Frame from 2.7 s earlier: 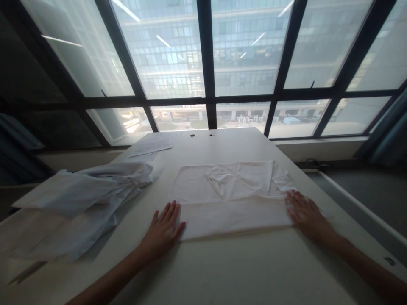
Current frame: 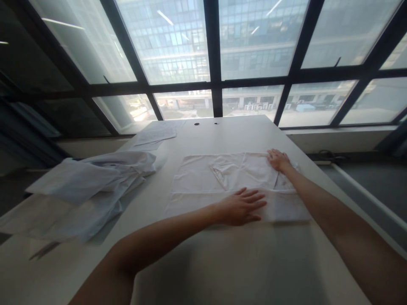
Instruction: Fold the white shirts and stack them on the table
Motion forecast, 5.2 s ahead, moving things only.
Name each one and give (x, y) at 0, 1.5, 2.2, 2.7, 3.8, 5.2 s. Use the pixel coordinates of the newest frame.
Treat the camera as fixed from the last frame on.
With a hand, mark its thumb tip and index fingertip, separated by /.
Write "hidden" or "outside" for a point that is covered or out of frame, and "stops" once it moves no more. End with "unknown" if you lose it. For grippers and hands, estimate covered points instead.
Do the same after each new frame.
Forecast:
white shirt: (234, 186) (236, 189) (236, 189) (236, 189) (235, 199) (236, 203)
left hand: (261, 219)/(269, 203) (257, 221)/(267, 205) (188, 220)/(192, 201) (186, 215)/(190, 198) (189, 216)/(184, 226) (188, 218)/(198, 206)
right hand: (268, 156)/(269, 151) (273, 204)/(269, 185) (286, 201)/(285, 183) (280, 204)/(276, 185) (277, 213)/(284, 223) (276, 217)/(266, 212)

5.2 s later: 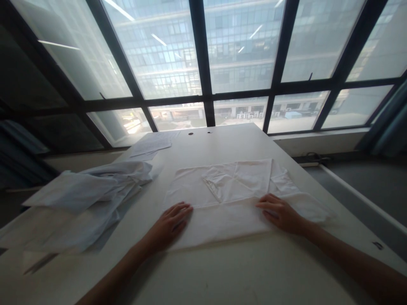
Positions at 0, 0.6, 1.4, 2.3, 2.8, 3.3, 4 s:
left hand: (185, 220)/(193, 209) (174, 218)/(178, 203) (193, 240)/(203, 221) (173, 199)/(174, 186) (186, 169)/(185, 167) (184, 165)/(183, 166) (172, 172)/(172, 172)
right hand: (264, 212)/(255, 209) (272, 194)/(267, 180) (259, 229)/(244, 213) (265, 187)/(259, 176) (264, 163)/(259, 158) (261, 160)/(260, 160) (272, 159)/(271, 160)

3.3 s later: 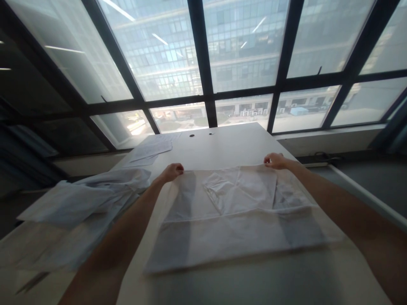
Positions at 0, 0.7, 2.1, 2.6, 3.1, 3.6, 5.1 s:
white shirt: (232, 212) (231, 220) (231, 239) (227, 234) stops
left hand: (184, 172)/(183, 173) (169, 182)/(170, 181) (180, 220)/(183, 218) (238, 207)/(240, 193) (198, 201)/(199, 189) (226, 212)/(229, 195) (262, 217)/(266, 203)
right hand: (266, 164)/(265, 164) (279, 166)/(277, 167) (297, 194)/(290, 195) (237, 190)/(235, 181) (259, 188)/(261, 177) (265, 203)/(261, 199) (287, 177)/(292, 171)

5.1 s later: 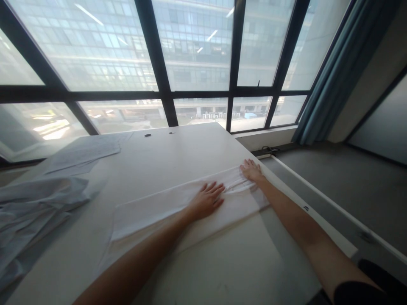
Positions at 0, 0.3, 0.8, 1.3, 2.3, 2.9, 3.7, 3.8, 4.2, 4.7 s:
white shirt: (194, 210) (194, 210) (194, 210) (194, 210) (194, 210) (194, 210) (176, 211) (175, 211) (175, 211) (159, 217)
left hand: (224, 200)/(226, 188) (224, 201)/(226, 187) (222, 195)/(228, 190) (219, 195)/(216, 184) (127, 215)/(132, 202) (217, 188)/(216, 179) (216, 191)/(217, 182) (216, 191)/(217, 181) (216, 191)/(217, 181) (199, 168)/(204, 167)
right hand: (241, 166)/(245, 161) (241, 162)/(241, 157) (223, 178)/(220, 173) (228, 176)/(229, 169) (223, 176)/(224, 168) (216, 176)/(214, 169) (243, 172)/(247, 176) (242, 172)/(244, 177) (241, 171)/(235, 170) (218, 175)/(214, 168)

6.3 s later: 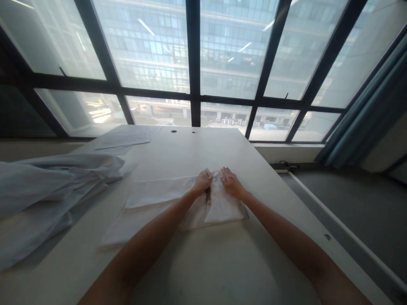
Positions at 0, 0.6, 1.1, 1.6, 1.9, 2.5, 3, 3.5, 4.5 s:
white shirt: (183, 202) (179, 198) (179, 198) (179, 198) (179, 198) (179, 198) (179, 198) (185, 182) hidden
left hand: (214, 176)/(211, 176) (219, 186)/(224, 179) (225, 185)/(228, 179) (214, 182)/(216, 174) (212, 178)/(213, 170) (162, 188)/(162, 180) (139, 189)/(138, 191) (149, 187)/(145, 188) unknown
right hand: (223, 178)/(222, 170) (215, 198)/(218, 185) (190, 270)/(176, 264) (207, 211)/(212, 194) (201, 220)/(203, 200) (209, 204)/(210, 189) (218, 173)/(215, 167) (210, 180)/(209, 172) (209, 181)/(208, 172)

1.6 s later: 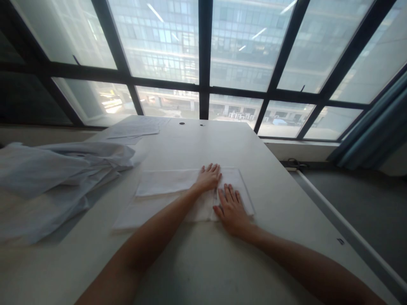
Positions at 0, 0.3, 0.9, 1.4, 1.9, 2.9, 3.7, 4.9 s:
white shirt: (188, 195) (188, 195) (188, 195) (188, 195) (194, 176) hidden (217, 181) (219, 180)
left hand: (221, 177)/(223, 169) (219, 172)/(220, 164) (169, 180)/(169, 171) (147, 179)/(146, 181) (157, 178)/(153, 178) unknown
right hand: (214, 205)/(218, 188) (207, 213)/(210, 193) (215, 198)/(217, 183) (226, 167)/(222, 161) (217, 174)/(215, 166) (216, 175)/(215, 166) (216, 175)/(215, 166) (197, 203)/(202, 209)

